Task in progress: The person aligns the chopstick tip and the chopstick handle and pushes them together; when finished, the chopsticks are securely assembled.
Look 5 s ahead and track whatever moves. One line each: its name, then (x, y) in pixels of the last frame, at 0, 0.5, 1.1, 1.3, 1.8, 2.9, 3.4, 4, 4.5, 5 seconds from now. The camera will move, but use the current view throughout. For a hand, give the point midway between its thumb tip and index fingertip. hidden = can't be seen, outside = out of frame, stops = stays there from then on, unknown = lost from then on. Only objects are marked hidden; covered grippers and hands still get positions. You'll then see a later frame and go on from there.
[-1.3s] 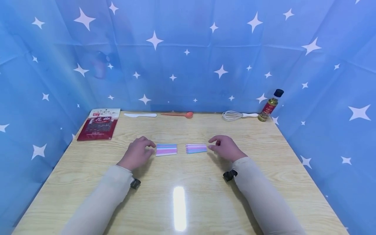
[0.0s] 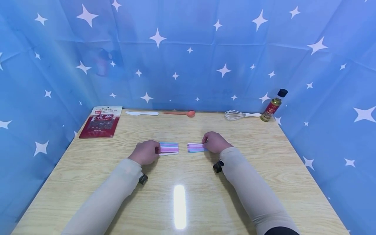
white chopstick handle: (169, 154) (169, 152) (175, 143) stops
left hand: (162, 155) (163, 154) (170, 147) (172, 146) (171, 146) (172, 146) (172, 145) (173, 145) (174, 145) (171, 143)

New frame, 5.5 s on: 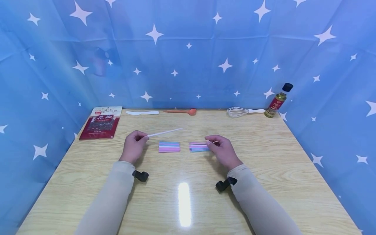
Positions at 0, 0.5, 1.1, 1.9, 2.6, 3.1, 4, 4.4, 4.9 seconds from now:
white chopstick handle: (156, 134) (150, 135) (147, 136) hidden hidden hidden hidden hidden hidden
white chopstick tip: (175, 130) (167, 130) (164, 130) stops
left hand: (152, 137) (146, 137) (142, 139) (161, 141) (166, 147) stops
right hand: (211, 141) (210, 141) (213, 143) (213, 148) stops

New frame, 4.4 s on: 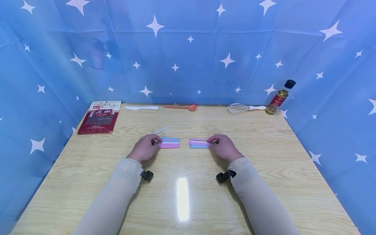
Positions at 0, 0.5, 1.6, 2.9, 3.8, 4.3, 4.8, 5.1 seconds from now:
left hand: (165, 144) (164, 144) (163, 145) (168, 140) (168, 140) stops

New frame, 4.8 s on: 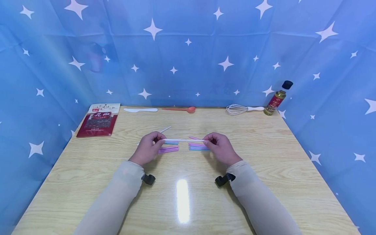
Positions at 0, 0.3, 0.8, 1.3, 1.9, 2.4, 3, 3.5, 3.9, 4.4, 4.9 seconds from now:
white chopstick handle: (173, 140) (173, 140) (161, 133) (145, 133) (146, 137) stops
white chopstick tip: (195, 140) (195, 140) (181, 130) (163, 128) stops
left hand: (169, 140) (169, 140) (156, 134) (140, 135) (142, 139) (162, 145) (165, 150) stops

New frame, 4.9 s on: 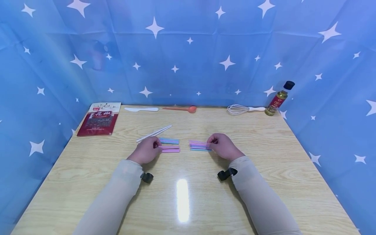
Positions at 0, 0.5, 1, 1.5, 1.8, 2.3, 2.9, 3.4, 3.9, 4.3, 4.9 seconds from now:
pink chopstick handle: (169, 148) (172, 140) (173, 141) (174, 142) (174, 142) (151, 129) (146, 134) stops
pink chopstick tip: (200, 143) (196, 140) (195, 140) (195, 141) (195, 141) (170, 124) (164, 127) stops
left hand: (165, 148) (168, 142) (169, 143) (170, 144) (170, 143) (148, 133) (141, 136) (143, 138) (164, 148) (166, 151) (165, 154)

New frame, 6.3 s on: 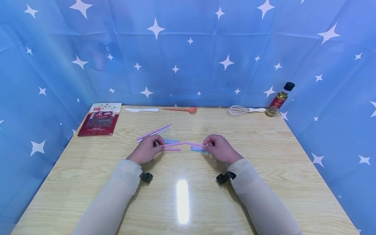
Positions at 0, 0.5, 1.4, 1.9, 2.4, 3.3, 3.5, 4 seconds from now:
pink chopstick handle: (172, 145) (172, 143) (173, 144) (173, 144) (174, 145) (145, 130) (145, 131) (147, 134)
pink chopstick tip: (195, 144) (194, 143) (194, 145) (194, 145) (195, 145) (164, 125) stops
left hand: (169, 146) (168, 145) (169, 145) (170, 145) (170, 145) (140, 132) (140, 133) (141, 136)

